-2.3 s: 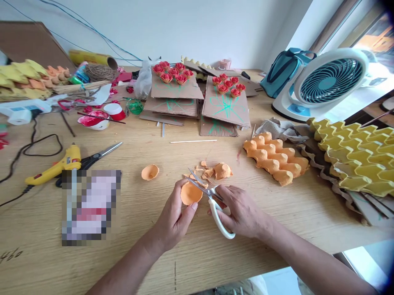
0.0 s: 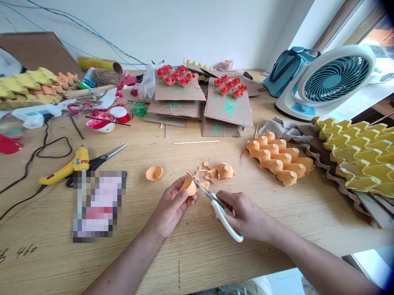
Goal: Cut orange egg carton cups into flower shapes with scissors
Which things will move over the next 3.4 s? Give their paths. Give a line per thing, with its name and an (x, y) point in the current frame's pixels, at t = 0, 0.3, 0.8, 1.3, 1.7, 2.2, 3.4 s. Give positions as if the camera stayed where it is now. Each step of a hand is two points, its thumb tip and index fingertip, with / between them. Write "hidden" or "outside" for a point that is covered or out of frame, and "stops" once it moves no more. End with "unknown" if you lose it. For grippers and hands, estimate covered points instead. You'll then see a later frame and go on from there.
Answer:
white-handled scissors: (215, 201) (216, 203) (223, 192) (213, 199) (216, 203) (224, 189) (215, 195)
orange egg carton cup: (188, 186) (189, 185) (188, 186) (187, 186) (188, 186) (187, 185) (194, 192)
left hand: (189, 190)/(196, 181) (188, 191)/(196, 181) (184, 189)/(196, 177) (182, 186)/(194, 177) (182, 187)/(194, 177) (192, 193)/(195, 178) (200, 201)/(197, 177)
right hand: (212, 214)/(223, 215) (212, 214)/(221, 219) (232, 197)/(216, 212) (213, 213)/(224, 212) (212, 215)/(222, 220) (228, 189)/(220, 207) (216, 208)/(227, 207)

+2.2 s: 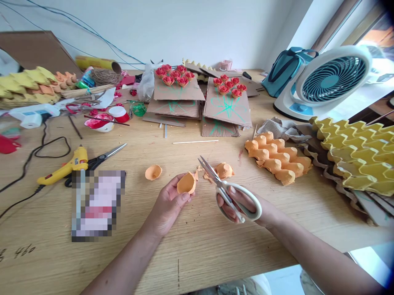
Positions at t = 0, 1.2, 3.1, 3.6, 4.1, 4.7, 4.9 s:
white-handled scissors: (223, 188) (214, 194) (223, 184) (226, 182) (223, 160) (253, 150) (255, 151)
orange egg carton cup: (186, 184) (193, 191) (138, 160) (152, 171) stops
orange egg carton cup: (224, 170) (224, 170) (224, 170) (224, 170) (221, 169) (239, 161) (240, 164)
pile of orange carton scraps: (205, 174) (205, 174) (205, 174) (205, 174) (205, 174) (226, 171) (228, 170)
left hand: (191, 192)/(194, 178) (199, 200)/(196, 176) (145, 165)/(138, 151) (154, 176)/(152, 168) (180, 181)/(182, 169) (225, 173)/(230, 167) (208, 169)/(213, 160)
right hand: (227, 188)/(219, 206) (215, 207)/(226, 206) (219, 193)/(226, 200) (222, 190)/(230, 196) (228, 172)/(230, 169) (238, 165)/(248, 159) (241, 162)/(241, 160)

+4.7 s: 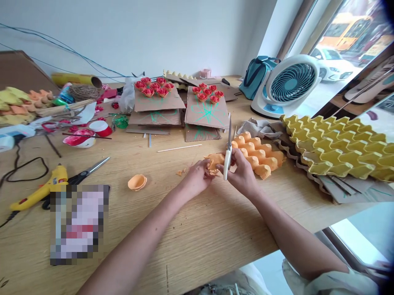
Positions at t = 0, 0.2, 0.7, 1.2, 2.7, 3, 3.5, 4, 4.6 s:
white-handled scissors: (228, 151) (230, 152) (225, 157) (208, 172) (202, 180) stops
orange egg carton cup: (215, 162) (214, 165) (209, 169) (196, 186) (178, 165) (182, 169) (187, 173) stops
pile of orange carton scraps: (209, 173) (210, 172) (212, 168) (215, 164) stops
left hand: (209, 175)/(213, 169) (192, 173)/(195, 164) (198, 169)/(201, 158) (201, 195)/(201, 176) (180, 174)/(178, 165) (185, 177)/(179, 160) (190, 182)/(185, 166) (189, 182)/(183, 166) (191, 184)/(184, 168)
right hand: (217, 166)/(226, 160) (217, 164)/(220, 161) (217, 164)/(217, 164) (202, 177)/(201, 184) (198, 196)/(209, 191) (200, 195)/(210, 190) (202, 189)/(212, 190) (201, 192)/(211, 190) (201, 194)/(212, 192)

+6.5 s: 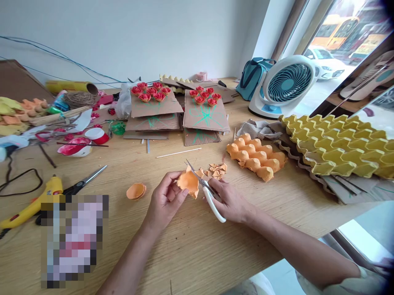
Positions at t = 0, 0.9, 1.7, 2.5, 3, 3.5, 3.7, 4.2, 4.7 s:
white-handled scissors: (205, 187) (203, 194) (215, 176) (207, 186) stops
orange egg carton cup: (188, 183) (181, 183) (179, 182) (182, 183) (181, 179) (185, 183) stops
right hand: (203, 195)/(213, 197) (198, 201)/(208, 208) (220, 175)/(210, 195) (211, 183)/(199, 204) (203, 201)/(209, 198) (204, 200)/(213, 195) (204, 201)/(214, 195) (204, 199)/(216, 198) (205, 198)/(215, 198)

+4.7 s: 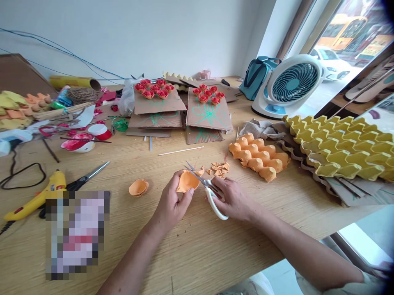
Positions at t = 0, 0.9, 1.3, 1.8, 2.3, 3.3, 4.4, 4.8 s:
left hand: (194, 187)/(194, 175) (200, 188)/(194, 175) (199, 191)/(197, 180) (197, 189)/(192, 177) (198, 191)/(194, 175) (195, 186)/(185, 174) (196, 190)/(185, 175) (197, 187)/(186, 171)
right hand: (207, 196)/(218, 197) (205, 200)/(216, 201) (205, 197)/(215, 205) (214, 190)/(207, 204) (214, 187)/(206, 206) (206, 202)/(216, 197) (209, 200)/(220, 199) (208, 198)/(219, 198)

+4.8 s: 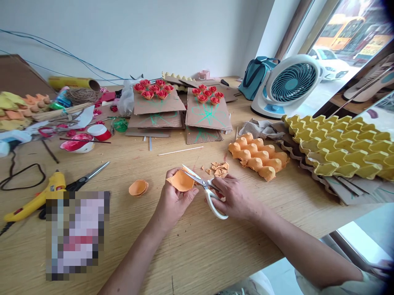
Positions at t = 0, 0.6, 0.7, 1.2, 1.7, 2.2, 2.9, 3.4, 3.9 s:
white-handled scissors: (207, 188) (207, 190) (207, 190) (207, 192) (206, 192) (207, 193) (206, 191) (205, 193) (209, 196)
orange egg carton cup: (181, 181) (186, 188) (186, 188) (183, 187) (187, 190) (185, 190) (189, 190) (185, 190) (184, 190)
left hand: (197, 186)/(186, 171) (198, 191)/(195, 182) (198, 191)/(195, 181) (199, 191)/(187, 177) (200, 194)/(194, 186) (197, 195)/(193, 183) (200, 195)/(193, 183) (197, 194)/(193, 183) (195, 196)/(192, 187)
right hand: (208, 198)/(218, 198) (209, 201)/(218, 198) (209, 201)/(219, 199) (208, 202)/(219, 200) (208, 203)/(215, 198) (206, 203)/(218, 203) (206, 201)/(216, 200) (205, 202)/(215, 203) (205, 205)/(213, 207)

